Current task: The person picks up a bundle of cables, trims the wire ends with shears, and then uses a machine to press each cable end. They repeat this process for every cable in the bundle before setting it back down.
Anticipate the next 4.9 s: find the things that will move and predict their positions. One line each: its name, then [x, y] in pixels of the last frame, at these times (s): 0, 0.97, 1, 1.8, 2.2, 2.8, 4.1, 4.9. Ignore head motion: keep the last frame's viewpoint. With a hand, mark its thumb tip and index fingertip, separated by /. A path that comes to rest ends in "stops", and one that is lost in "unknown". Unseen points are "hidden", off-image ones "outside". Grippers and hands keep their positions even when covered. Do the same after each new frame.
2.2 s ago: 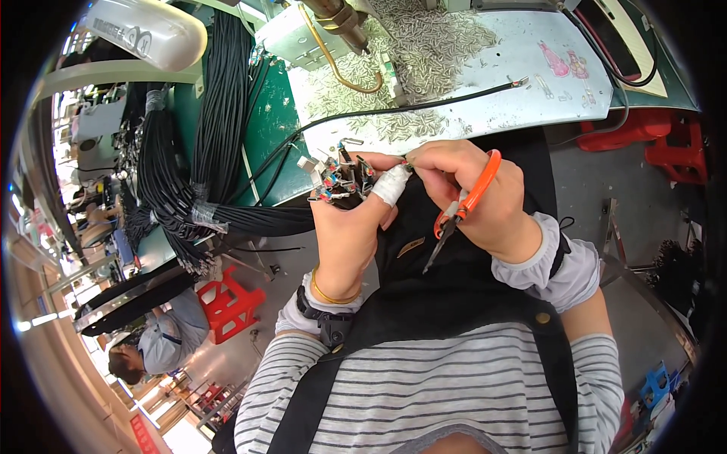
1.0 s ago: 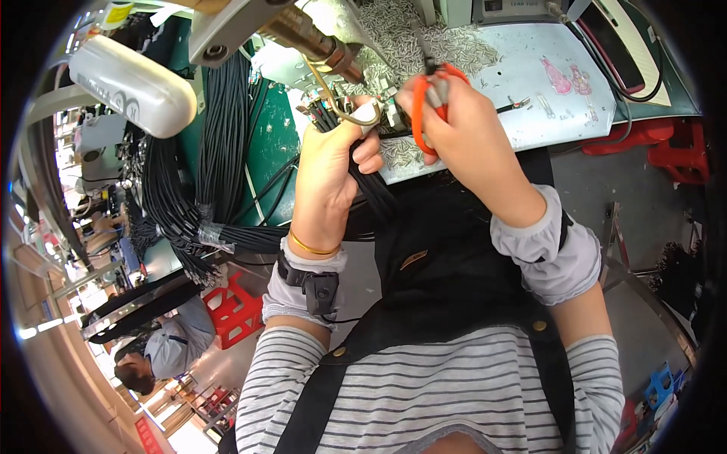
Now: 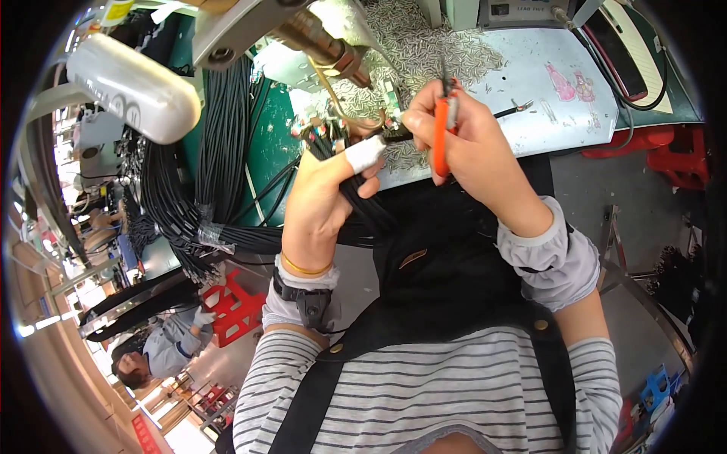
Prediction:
orange-handled shears: [444, 109] [431, 175] [444, 192] [444, 222] [452, 212] [457, 192] [453, 111] [457, 236]
bundle of black cables with metal connectors: [332, 148] [339, 210] [335, 211] [345, 214] [331, 219] [324, 158] [322, 166] [341, 202]
left hand: [369, 135]/[370, 126] [394, 210]/[388, 183] [390, 209]/[384, 181] [394, 214]/[383, 199] [383, 214]/[377, 200] [363, 153]/[369, 144] [368, 154]/[377, 139] [389, 202]/[392, 173]
right hand: [409, 118]/[414, 126] [397, 179]/[403, 171] [398, 178]/[402, 168] [414, 202]/[411, 192] [408, 218]/[426, 213] [420, 184]/[432, 204] [412, 124]/[417, 132] [426, 183]/[418, 170]

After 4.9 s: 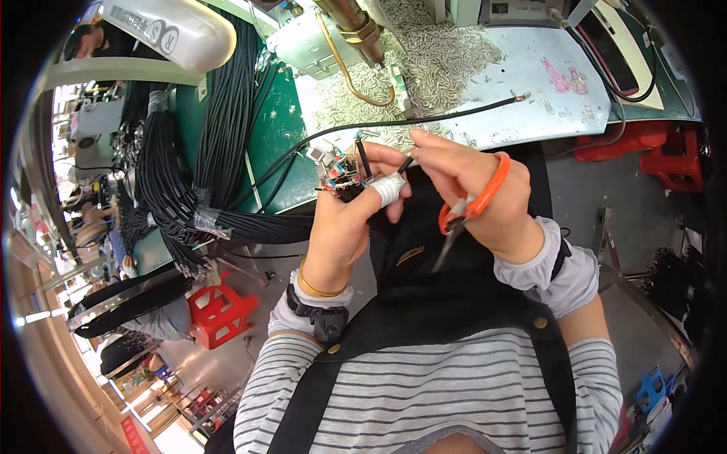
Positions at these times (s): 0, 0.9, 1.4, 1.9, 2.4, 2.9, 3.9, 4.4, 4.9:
orange-handled shears: [463, 213] [454, 214] [436, 193] [463, 101] [426, 78] [435, 86] [455, 161] [454, 169] [464, 218]
bundle of black cables with metal connectors: [346, 179] [352, 180] [340, 187] [343, 110] [338, 101] [336, 105] [396, 198] [368, 190] [372, 169]
left hand: [395, 180]/[398, 153] [404, 184]/[400, 169] [398, 179]/[388, 161] [382, 101]/[380, 93] [373, 98]/[369, 89] [375, 104]/[375, 96] [423, 199]/[429, 177] [415, 202]/[424, 174] [421, 178]/[423, 154]
right hand: [432, 162]/[426, 146] [430, 169]/[429, 157] [423, 203]/[451, 197] [437, 105]/[442, 117] [405, 91]/[412, 92] [412, 96]/[418, 98] [445, 149]/[452, 149] [455, 169]/[450, 156] [459, 166]/[448, 154]

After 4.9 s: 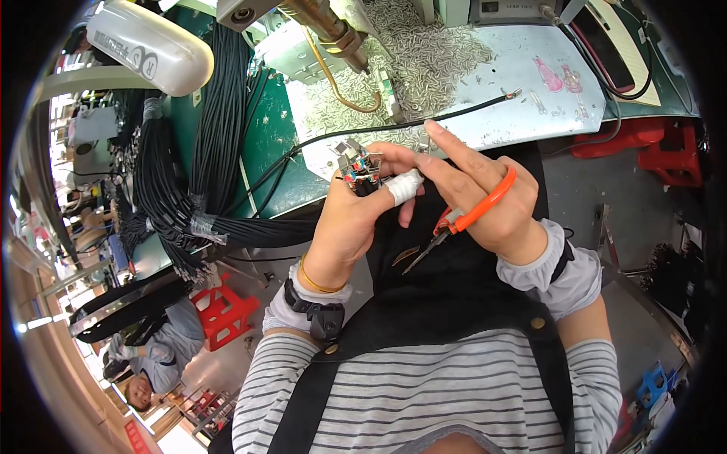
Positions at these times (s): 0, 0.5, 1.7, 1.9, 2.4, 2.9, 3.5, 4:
orange-handled shears: [454, 222] [477, 206] [438, 193] [452, 161] [418, 74] [422, 76] [531, 136] [371, 260]
bundle of black cables with metal connectors: [362, 175] [357, 177] [343, 165] [332, 128] [324, 103] [327, 105] [298, 189] [274, 244]
left hand: [411, 183]/[413, 158] [412, 186]/[408, 166] [396, 169]/[392, 158] [376, 127]/[375, 116] [361, 100]/[359, 93] [366, 105]/[361, 90] [361, 171]/[370, 152] [275, 266]/[286, 244]
right hand: [449, 170]/[437, 158] [441, 174]/[437, 164] [421, 204]/[452, 210] [418, 170]/[441, 181] [392, 88]/[400, 95] [395, 87]/[402, 95] [488, 110]/[480, 105] [352, 278]/[340, 257]

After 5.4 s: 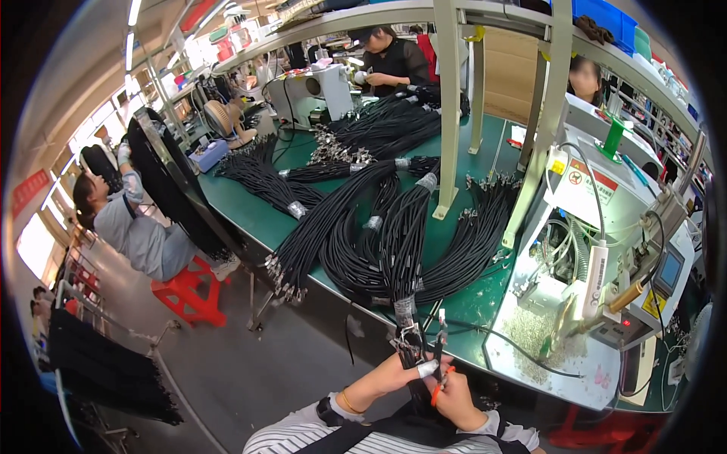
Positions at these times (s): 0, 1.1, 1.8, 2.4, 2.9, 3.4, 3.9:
orange-handled shears: [440, 384] [449, 376] [450, 377] [462, 377] [465, 375] [475, 384] [473, 385]
bundle of black cables with metal connectors: [416, 356] [426, 353] [428, 348] [426, 349] [432, 346] [428, 354] [455, 345]
left hand: [437, 365]/[449, 353] [442, 354]/[458, 338] [445, 355]/[457, 349] [440, 352]/[446, 347] [444, 354]/[454, 348] [443, 355]/[454, 350] [480, 350]/[489, 346]
right hand: [424, 377]/[426, 372] [438, 368]/[440, 367] [436, 366]/[438, 365] [452, 361]/[448, 353] [458, 356]/[449, 353] [469, 362]/[461, 358] [462, 372]/[463, 367]

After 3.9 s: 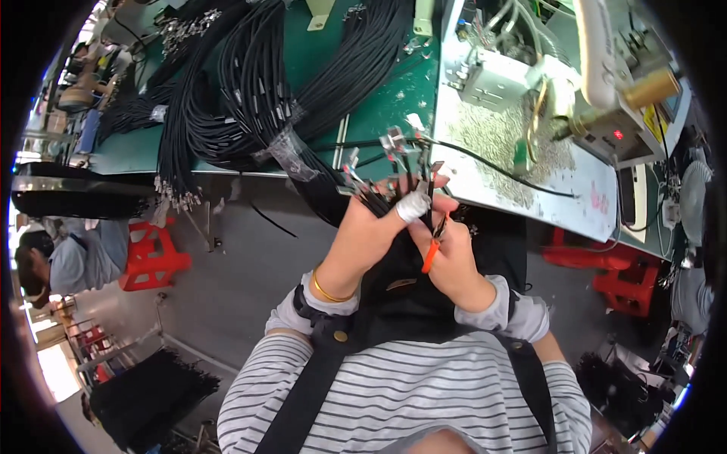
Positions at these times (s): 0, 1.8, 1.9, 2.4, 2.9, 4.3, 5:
orange-handled shears: [435, 241] [464, 221] [454, 222] [445, 238] [493, 237] [511, 305] [536, 232]
bundle of black cables with metal connectors: [386, 193] [431, 178] [409, 175] [379, 174] [431, 204] [482, 265] [458, 231]
left hand: [423, 195]/[437, 184] [441, 196]/[446, 185] [427, 186]/[435, 177] [384, 163]/[399, 159] [449, 221]/[454, 200] [502, 265]/[508, 251] [486, 250]/[494, 236]
right hand: [412, 227]/[412, 218] [448, 204]/[444, 178] [439, 202]/[436, 175] [426, 220]/[418, 201] [471, 211]/[462, 208] [505, 284]/[527, 228] [513, 228]/[506, 203]

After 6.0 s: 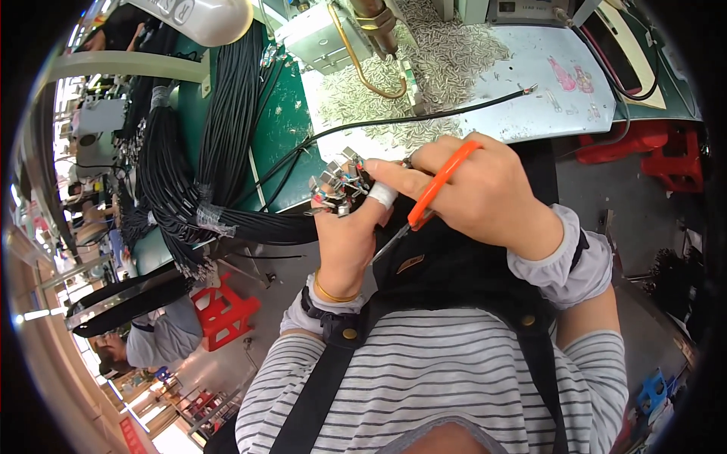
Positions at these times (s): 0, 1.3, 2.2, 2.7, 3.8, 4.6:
orange-handled shears: [423, 211] [448, 192] [467, 185] [437, 199] [433, 69] [442, 78]
bundle of black cables with metal connectors: [344, 191] [351, 196] [356, 199] [343, 195] [340, 93] [345, 102]
left hand: [388, 184]/[381, 171] [399, 190]/[381, 174] [403, 188]/[387, 174] [398, 183]/[388, 169] [378, 93]/[374, 86] [385, 101]/[385, 94]
right hand: [424, 177]/[398, 161] [415, 179]/[416, 168] [423, 179]/[426, 170] [423, 210]/[447, 197] [414, 83]/[414, 90] [418, 89]/[419, 91]

